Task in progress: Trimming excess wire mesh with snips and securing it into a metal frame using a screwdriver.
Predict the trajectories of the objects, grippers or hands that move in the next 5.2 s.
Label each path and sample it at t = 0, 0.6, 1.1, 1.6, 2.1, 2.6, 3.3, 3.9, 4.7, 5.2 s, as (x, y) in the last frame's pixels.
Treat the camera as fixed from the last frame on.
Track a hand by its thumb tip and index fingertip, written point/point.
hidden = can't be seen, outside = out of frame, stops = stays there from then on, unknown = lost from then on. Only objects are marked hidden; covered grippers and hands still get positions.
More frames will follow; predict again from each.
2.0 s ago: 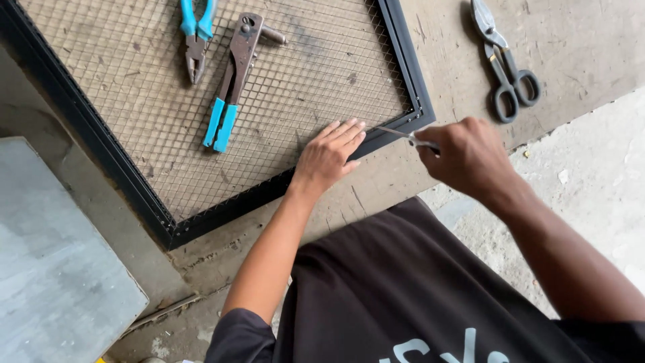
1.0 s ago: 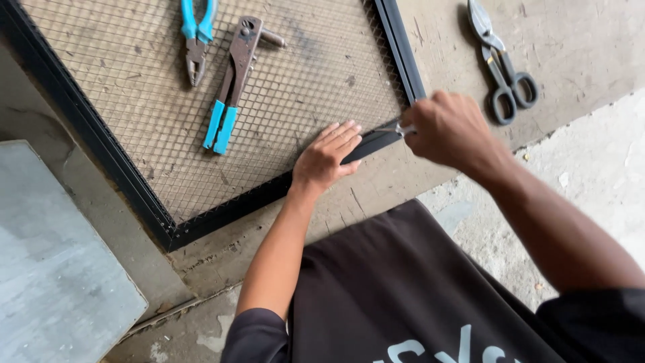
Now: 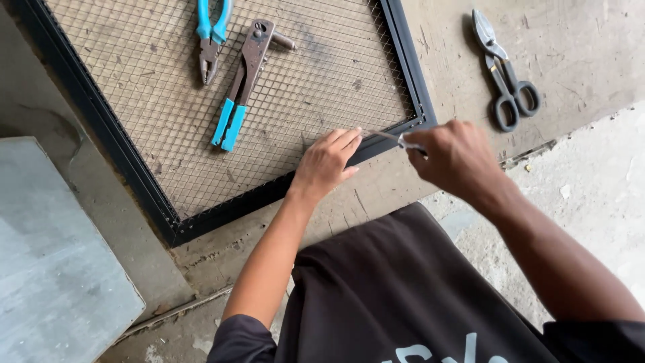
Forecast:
screwdriver with bent tip: (402, 141) (389, 156) (391, 142) (379, 151) (400, 141) (385, 160) (357, 147) (375, 158) (372, 139) (376, 164)
left hand: (355, 166)/(360, 140) (357, 163)/(356, 142) (359, 164)/(355, 144) (358, 162)/(353, 143) (348, 168)/(346, 144) (345, 169)/(344, 148) (345, 168)/(345, 148) (345, 169)/(342, 149) (343, 169)/(340, 148) (338, 175)/(334, 151)
right hand: (418, 151)/(407, 145) (403, 171)/(399, 169) (402, 149)/(396, 144) (393, 163)/(387, 161) (416, 152)/(407, 151) (394, 171)/(391, 168) (377, 172)/(377, 171) (384, 165)/(380, 158) (381, 141)/(373, 136) (387, 174)/(381, 167)

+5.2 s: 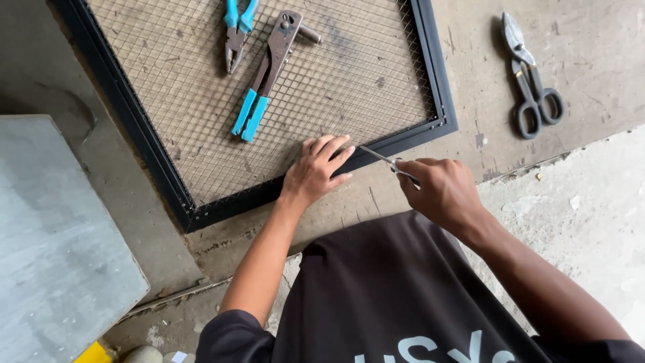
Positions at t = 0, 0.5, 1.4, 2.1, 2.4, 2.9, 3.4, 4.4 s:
screwdriver with bent tip: (394, 165) (391, 167) (385, 162) (388, 147) (375, 165) (353, 155) (376, 163) (369, 169)
left hand: (353, 174)/(350, 150) (350, 171)/(351, 149) (348, 173)/(348, 152) (351, 174)/(345, 153) (351, 173)/(343, 154) (349, 173)/(344, 153) (339, 178)/(338, 156) (339, 175)/(331, 157)
right hand: (404, 176)/(399, 169) (401, 179)/(397, 179) (399, 166)/(392, 165) (401, 154)/(397, 154) (391, 175)/(387, 179) (374, 171)/(377, 175) (389, 174)/(384, 169) (382, 179)/(378, 178)

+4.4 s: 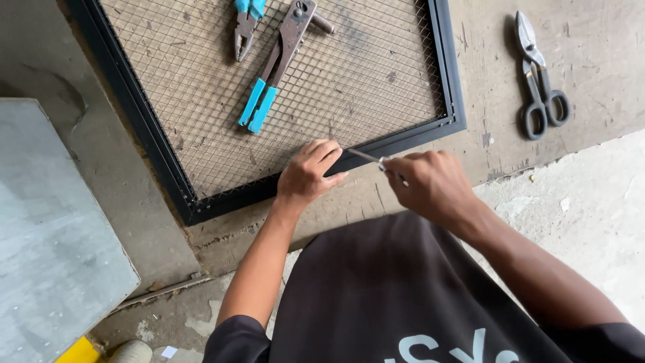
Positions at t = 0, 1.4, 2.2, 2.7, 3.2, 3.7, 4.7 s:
screwdriver with bent tip: (381, 163) (370, 164) (365, 171) (346, 150) (345, 164) (374, 167) (329, 163)
left hand: (347, 169)/(340, 150) (340, 171)/(336, 151) (327, 174)/(322, 156) (328, 177)/(322, 157) (328, 176)/(322, 157) (327, 175)/(328, 155) (315, 180)/(308, 161)
right hand: (394, 174)/(390, 172) (384, 175)/(379, 173) (377, 183)/(372, 183) (366, 158)/(371, 160) (364, 183)/(361, 182) (387, 176)/(381, 171) (347, 186)/(348, 188)

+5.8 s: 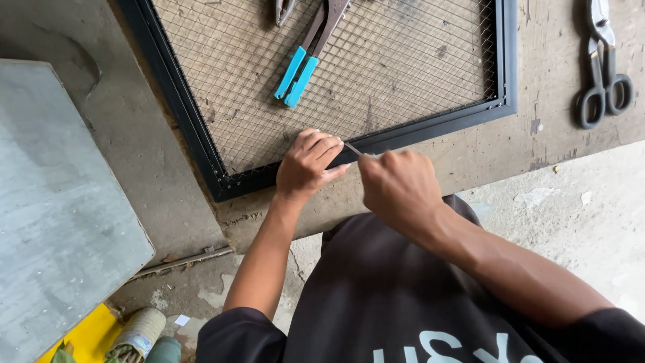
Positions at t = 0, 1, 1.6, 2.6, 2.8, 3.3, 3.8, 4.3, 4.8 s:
screwdriver with bent tip: (360, 154) (370, 167) (366, 166) (365, 160) (359, 154) (379, 160) (500, 194) (514, 188) (447, 201)
left hand: (349, 161)/(341, 146) (331, 166)/(325, 149) (332, 164)/(324, 148) (334, 167)/(327, 149) (333, 165)/(326, 148) (334, 168)/(329, 148) (410, 149)/(393, 120) (466, 121)/(456, 86) (341, 192)/(341, 200)
right hand: (377, 177)/(377, 180) (383, 178)/(376, 175) (375, 176)/(370, 176) (378, 169)/(376, 169) (373, 166)/(373, 167) (392, 170)/(395, 167) (506, 216)/(505, 212) (526, 203)/(523, 195) (460, 218)/(446, 199)

